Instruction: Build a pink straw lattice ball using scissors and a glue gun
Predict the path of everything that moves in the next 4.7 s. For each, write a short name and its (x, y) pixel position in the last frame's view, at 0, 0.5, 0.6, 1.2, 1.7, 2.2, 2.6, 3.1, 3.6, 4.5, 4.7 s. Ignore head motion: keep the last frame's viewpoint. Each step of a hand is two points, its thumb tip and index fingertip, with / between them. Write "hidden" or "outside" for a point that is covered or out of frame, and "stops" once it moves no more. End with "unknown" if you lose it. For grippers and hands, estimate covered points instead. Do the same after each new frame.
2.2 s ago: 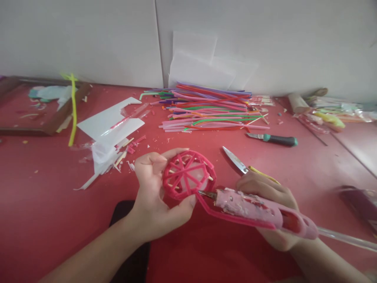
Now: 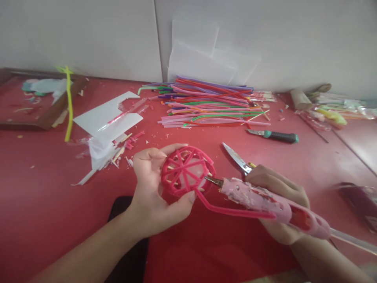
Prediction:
pink pipe-cleaner lattice ball: (188, 171) (188, 171) (188, 171) (187, 171) (187, 170) (190, 175) (191, 177) (192, 176) (197, 180) stops
pink hot glue gun: (274, 208) (276, 206) (277, 206) (304, 169) (279, 153) stops
left hand: (191, 192)/(171, 163) (191, 192)/(172, 164) (192, 193)/(171, 165) (191, 193)/(168, 166) (193, 191)/(168, 164) (194, 190)/(191, 175) (194, 189)/(197, 186) (196, 190)/(199, 189) (199, 196)/(202, 195) (199, 199)/(203, 198) (199, 199)/(204, 197)
right hand: (258, 205)/(253, 199) (256, 201)/(252, 195) (256, 202)/(251, 194) (271, 174)/(271, 165) (277, 159)/(289, 174) (214, 210)/(218, 198) (219, 202)/(214, 202) (220, 198)/(216, 197) (221, 188)/(221, 188) stops

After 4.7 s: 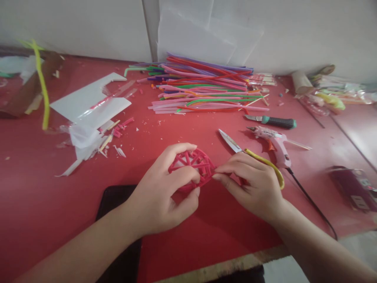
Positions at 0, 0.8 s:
right hand: (216, 173)/(216, 175) (220, 182)/(220, 187)

